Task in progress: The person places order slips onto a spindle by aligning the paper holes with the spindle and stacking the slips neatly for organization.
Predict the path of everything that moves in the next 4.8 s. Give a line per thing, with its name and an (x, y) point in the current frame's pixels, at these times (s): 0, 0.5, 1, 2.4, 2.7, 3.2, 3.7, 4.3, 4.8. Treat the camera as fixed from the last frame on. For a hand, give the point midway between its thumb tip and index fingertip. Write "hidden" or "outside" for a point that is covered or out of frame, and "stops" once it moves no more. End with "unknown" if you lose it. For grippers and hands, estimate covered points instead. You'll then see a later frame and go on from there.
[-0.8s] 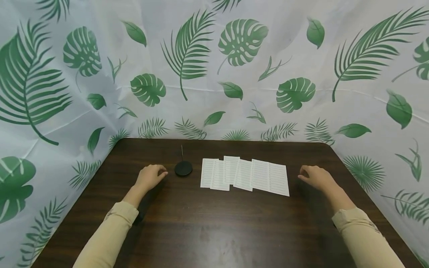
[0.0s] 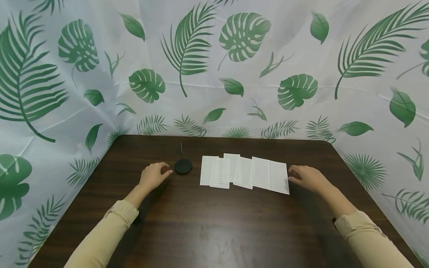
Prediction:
left hand: (179, 168) (188, 165) (190, 163) stops
right hand: (296, 176) (283, 175) (272, 172) (232, 172) (224, 169) (215, 167) (211, 164) (212, 170) (210, 172)

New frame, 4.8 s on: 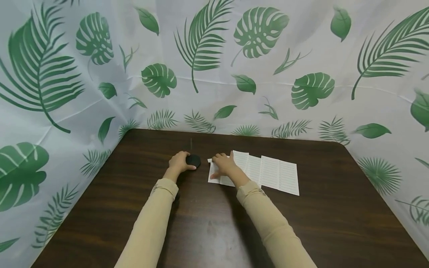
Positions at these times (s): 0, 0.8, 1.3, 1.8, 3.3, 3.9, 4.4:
white lined order slip: (214, 170) (209, 166) (210, 157) (210, 163) (217, 156) (216, 154) (214, 157)
left hand: (200, 160) (200, 160) (200, 160) (200, 160) (199, 156) (205, 151) (211, 147)
right hand: (219, 169) (211, 162) (219, 157) (226, 157) (230, 163) stops

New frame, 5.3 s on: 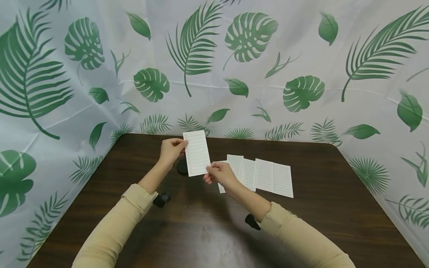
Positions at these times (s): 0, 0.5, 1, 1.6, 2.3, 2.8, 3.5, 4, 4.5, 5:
white lined order slip: (197, 153) (194, 151) (193, 152) (193, 154) (191, 153) (191, 152) (191, 153) (192, 155) (191, 162) (192, 168)
left hand: (195, 143) (193, 138) (192, 138) (192, 140) (190, 140) (191, 141) (192, 140) (191, 141) (191, 149) (191, 155)
right hand: (213, 169) (207, 167) (206, 166) (206, 167) (205, 165) (206, 166) (206, 167) (206, 171) (207, 176) (207, 183)

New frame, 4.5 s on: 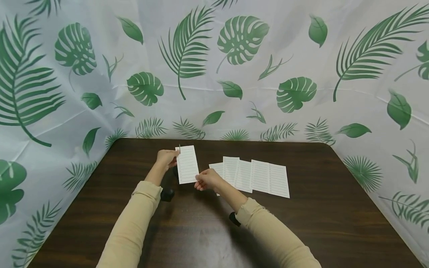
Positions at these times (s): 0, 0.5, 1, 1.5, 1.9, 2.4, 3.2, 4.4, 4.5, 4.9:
white lined order slip: (187, 165) (187, 171) (188, 176) stops
white lined order slip: (219, 170) (219, 170) (219, 170) (219, 170) (219, 170) (219, 170) (219, 170) (219, 170) (219, 170) (211, 182)
left hand: (186, 151) (186, 158) (187, 163) stops
right hand: (202, 179) (203, 186) (205, 191) (205, 193) (205, 193) (207, 193) (221, 183) (224, 178) stops

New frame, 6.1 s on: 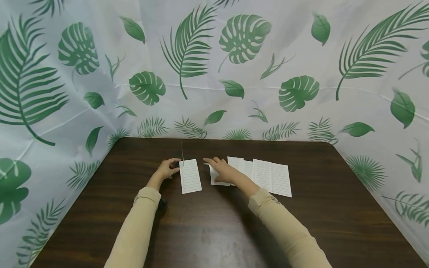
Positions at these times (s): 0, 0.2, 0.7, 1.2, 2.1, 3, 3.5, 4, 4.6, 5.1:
white lined order slip: (217, 174) (215, 172) (216, 169) (218, 166) (215, 168) (218, 175) stops
right hand: (216, 170) (217, 167) (222, 164) (230, 159) (226, 162) (232, 171) stops

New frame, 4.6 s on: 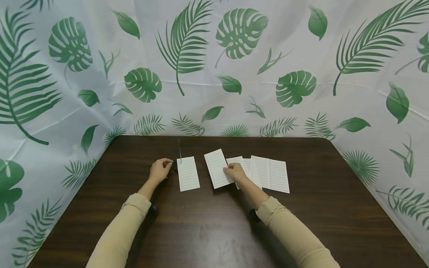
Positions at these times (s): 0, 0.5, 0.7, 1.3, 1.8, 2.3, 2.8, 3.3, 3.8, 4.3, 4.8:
white lined order slip: (218, 168) (217, 169) (215, 169) (212, 170) (208, 169) (206, 164) (200, 156) (195, 148) (190, 144) (187, 147) (187, 149)
left hand: (179, 162) (186, 163) (191, 164) (207, 163) (205, 161) (203, 153) (198, 145) (194, 135) (188, 131) (184, 135) (185, 137)
right hand: (231, 169) (230, 171) (228, 171) (224, 171) (225, 176) (222, 173) (217, 167) (212, 159) (207, 155) (204, 157) (204, 158)

